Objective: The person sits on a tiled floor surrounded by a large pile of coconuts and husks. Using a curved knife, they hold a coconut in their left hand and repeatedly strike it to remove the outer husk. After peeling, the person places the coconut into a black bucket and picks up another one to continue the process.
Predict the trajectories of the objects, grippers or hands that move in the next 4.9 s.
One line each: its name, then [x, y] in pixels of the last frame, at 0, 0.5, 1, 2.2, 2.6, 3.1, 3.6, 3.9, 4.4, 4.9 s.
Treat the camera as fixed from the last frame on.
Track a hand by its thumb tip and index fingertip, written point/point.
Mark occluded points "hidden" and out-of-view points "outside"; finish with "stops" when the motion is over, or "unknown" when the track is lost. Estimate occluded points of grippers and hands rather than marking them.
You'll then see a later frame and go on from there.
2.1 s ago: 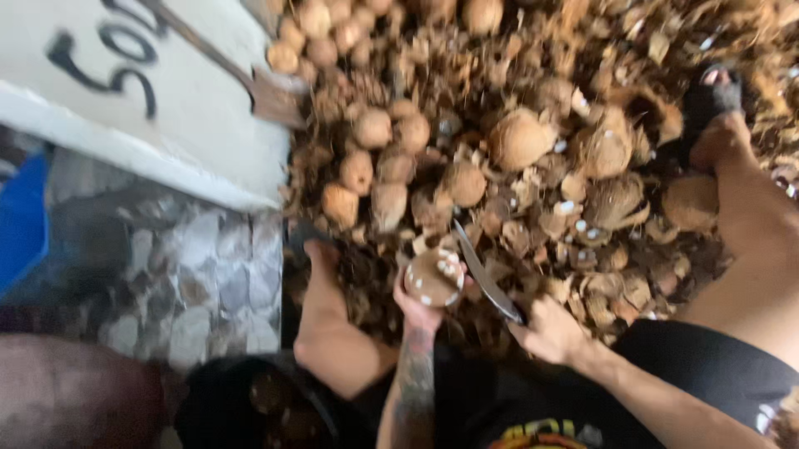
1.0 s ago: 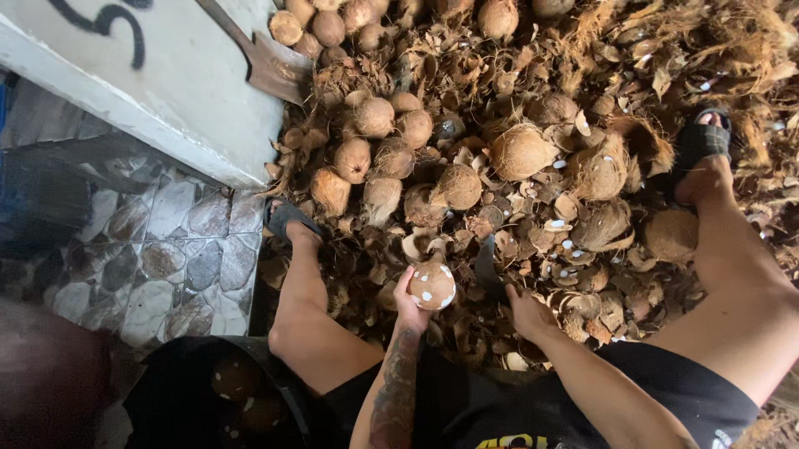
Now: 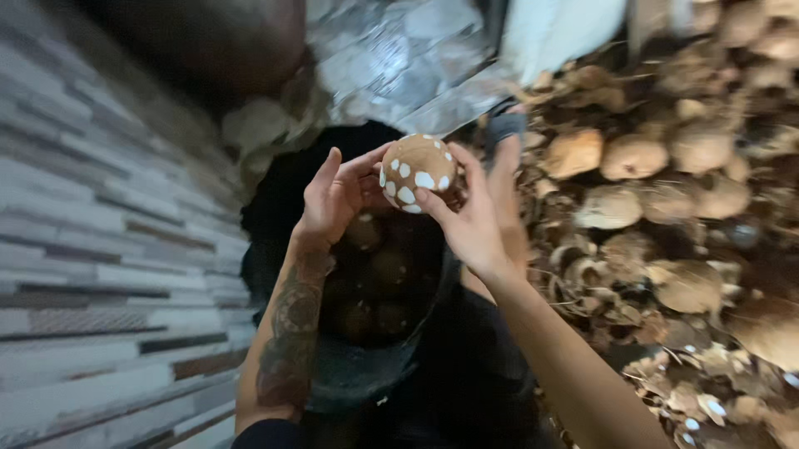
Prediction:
peeled coconut with white spots: [418, 173] [412, 210] [413, 210] hidden hidden [405, 213] stops
curved knife: [632, 362] [632, 362] [632, 362] [580, 383] [586, 380] [671, 375] outside [623, 415] [687, 409] outside
brown coconut with fibrous tuft: [687, 286] [687, 286] [687, 286] [687, 286] [669, 298] [609, 317] [579, 335] [571, 334] [573, 373] [581, 368]
left hand: [333, 148]/[399, 148] [359, 189]/[396, 198] [349, 194]/[384, 199] [705, 308]/[696, 269] [690, 321]/[699, 274] [612, 272]/[621, 284] [602, 297]/[596, 312] [594, 311]/[590, 313] [619, 357]/[604, 361] [595, 344]/[592, 351]
right hand: [420, 193]/[453, 149] [417, 209]/[430, 208] [424, 215]/[433, 215] [565, 436]/[576, 431] [567, 426]/[580, 415] [636, 404]/[636, 389] outside [598, 443]/outside [614, 402]/[633, 398] [679, 436]/[680, 442]

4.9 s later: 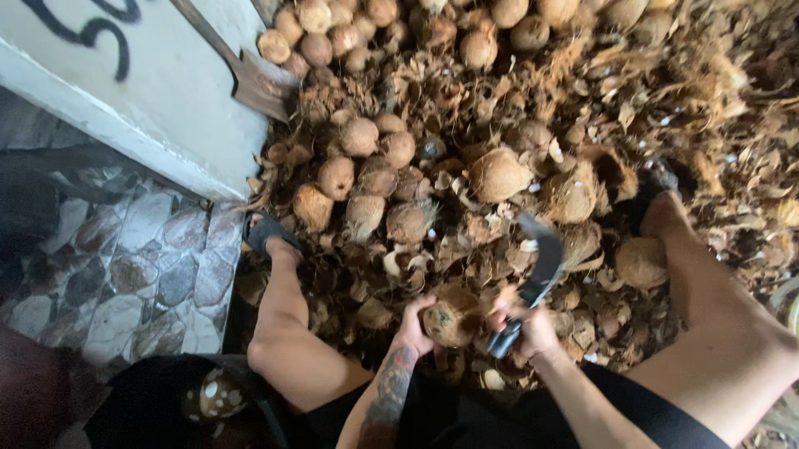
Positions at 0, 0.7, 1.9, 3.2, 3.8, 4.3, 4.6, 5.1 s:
curved knife: [539, 274] [508, 296] [464, 342] [485, 333] [461, 331] [478, 348] [518, 315] [476, 299]
brown coconut with fibrous tuft: [451, 317] [424, 308] [421, 311] [418, 302] [422, 300] [415, 299] [413, 305] [413, 289]
left hand: [432, 298]/[443, 300] [404, 284]/[426, 284] [404, 286]/[418, 288] [390, 282]/[413, 278] [412, 292]/[412, 281] [389, 284]/[414, 276] [389, 284]/[416, 278] [382, 284]/[409, 275]
right hand: [496, 303]/[501, 305] [482, 324]/[491, 335] [504, 373]/[495, 402] [492, 374]/[507, 398] [477, 386]/[487, 400] [478, 371]/[482, 351] [491, 377]/[499, 384] [486, 365]/[502, 395]

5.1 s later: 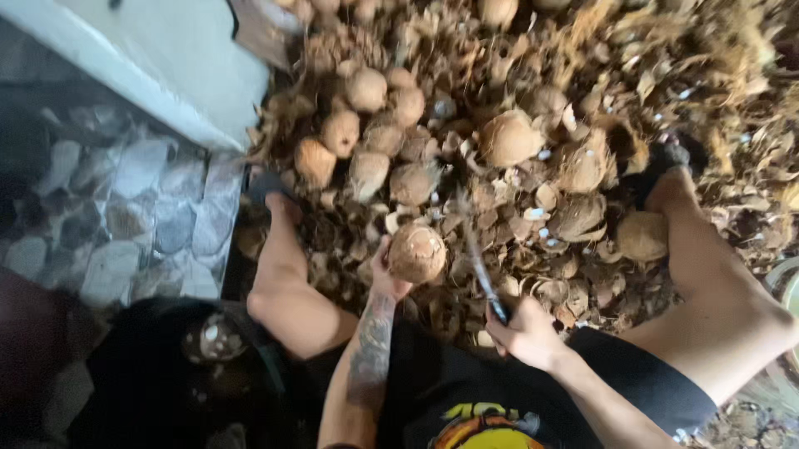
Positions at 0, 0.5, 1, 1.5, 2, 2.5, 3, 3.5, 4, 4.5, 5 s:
curved knife: [481, 264] [480, 280] [469, 290] [457, 300] [534, 395] [630, 423] [579, 299] [518, 271] [479, 283] [466, 299] [703, 398]
brown coconut with fibrous tuft: [416, 253] [415, 264] [415, 259] [423, 272] [426, 273] [421, 265] [418, 272] [424, 270] [417, 263] [417, 258] [418, 268]
left hand: [386, 246]/[413, 239] [386, 241]/[409, 239] [389, 244]/[415, 237] [411, 250]/[426, 254] [428, 281]/[412, 254] [405, 248]/[417, 246] [404, 248]/[422, 245] [408, 250]/[427, 249] [388, 249]/[414, 242] [398, 243]/[417, 239] [387, 251]/[425, 250]
right hand: [485, 328]/[498, 356] [491, 334]/[502, 350] [484, 346]/[492, 355] [487, 347]/[490, 336] [496, 337]/[498, 333] [508, 339]/[506, 343] [516, 332]/[523, 340] [493, 344]/[502, 352] [492, 338]/[505, 354] [477, 343]/[480, 337] [522, 365]/[519, 375]

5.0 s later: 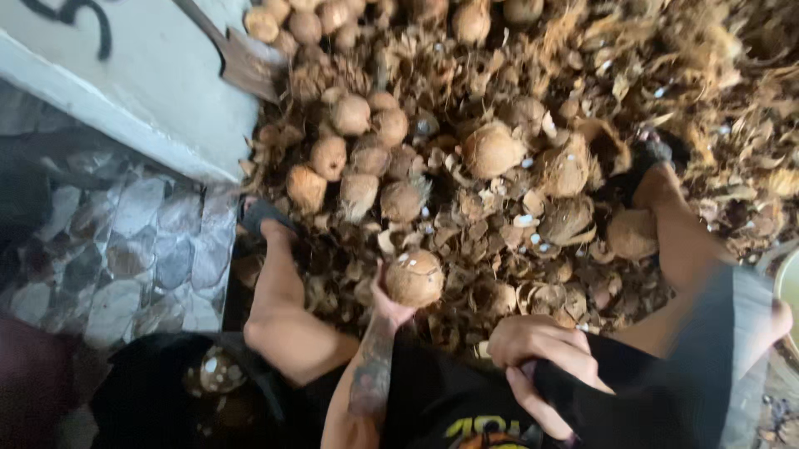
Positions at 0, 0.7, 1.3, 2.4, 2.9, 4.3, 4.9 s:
curved knife: [680, 387] [518, 281] [552, 277] [456, 303] [601, 345] [477, 315] [578, 376]
left hand: [383, 264]/[421, 259] [394, 260]/[418, 260] [384, 260]/[411, 256] [389, 252]/[409, 249] [402, 258]/[414, 262] [393, 257]/[416, 256] [390, 258]/[409, 256]
right hand: [507, 368]/[507, 378] [499, 338]/[500, 347] [504, 320]/[508, 330] [479, 347]/[476, 341] [494, 350]/[502, 360] [485, 344]/[485, 350] [484, 336]/[479, 337]

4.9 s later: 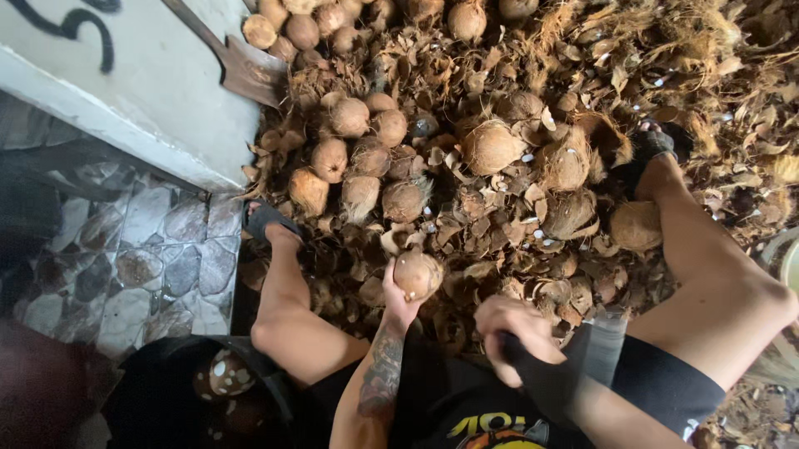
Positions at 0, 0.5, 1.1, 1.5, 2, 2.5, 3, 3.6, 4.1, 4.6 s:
curved knife: [581, 368] [502, 291] [488, 269] [478, 288] [468, 306] [596, 371] [441, 299] [471, 302] [593, 345] [529, 265]
left hand: [392, 259]/[411, 257] [396, 257]/[413, 261] [400, 260]/[417, 259] [382, 254]/[410, 248] [393, 259]/[412, 255] [394, 264]/[407, 265] [379, 249]/[402, 247] [391, 253]/[407, 253] [396, 256]/[417, 259] [388, 253]/[409, 252]
right hand: [486, 332]/[481, 333] [488, 332]/[491, 340] [497, 328]/[509, 335] [486, 344]/[493, 356] [490, 347]/[495, 351] [504, 354]/[507, 360] [484, 347]/[474, 325] [485, 338]/[492, 341] [497, 349]/[500, 349] [505, 323]/[509, 323]

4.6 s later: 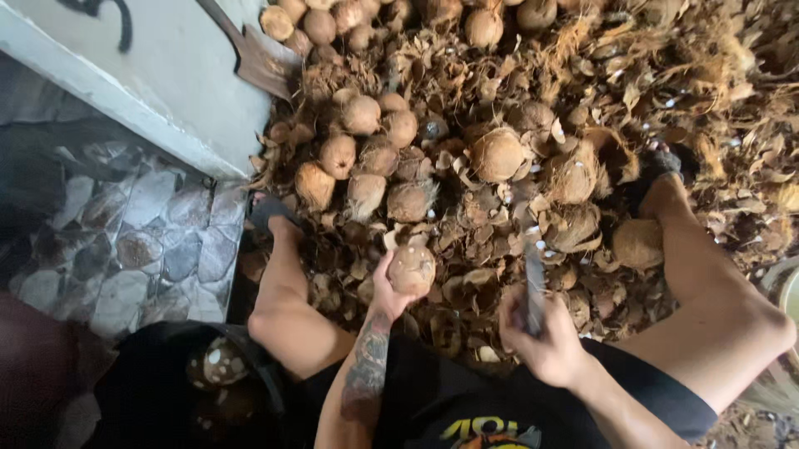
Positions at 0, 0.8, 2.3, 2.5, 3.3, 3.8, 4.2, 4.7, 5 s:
curved knife: [533, 274] [610, 390] [478, 303] [482, 270] [502, 341] [539, 273] [467, 309] [487, 258] [449, 308]
brown coconut with fibrous tuft: [411, 269] [412, 274] [408, 278] [412, 275] [410, 276] [412, 285] [422, 280] [407, 266] [407, 266]
left hand: [391, 253]/[411, 254] [395, 259]/[413, 256] [382, 255]/[400, 252] [391, 252]/[409, 249] [384, 260]/[405, 259] [393, 262]/[400, 265] [400, 264]/[412, 250] [382, 255]/[401, 247] [386, 254]/[399, 247]
right hand: [505, 331]/[509, 331] [490, 345]/[488, 343] [487, 350]/[493, 345] [489, 327]/[495, 332] [486, 368]/[474, 338] [500, 321]/[509, 326] [475, 355]/[486, 364] [456, 352]/[465, 355] [470, 351]/[469, 352]

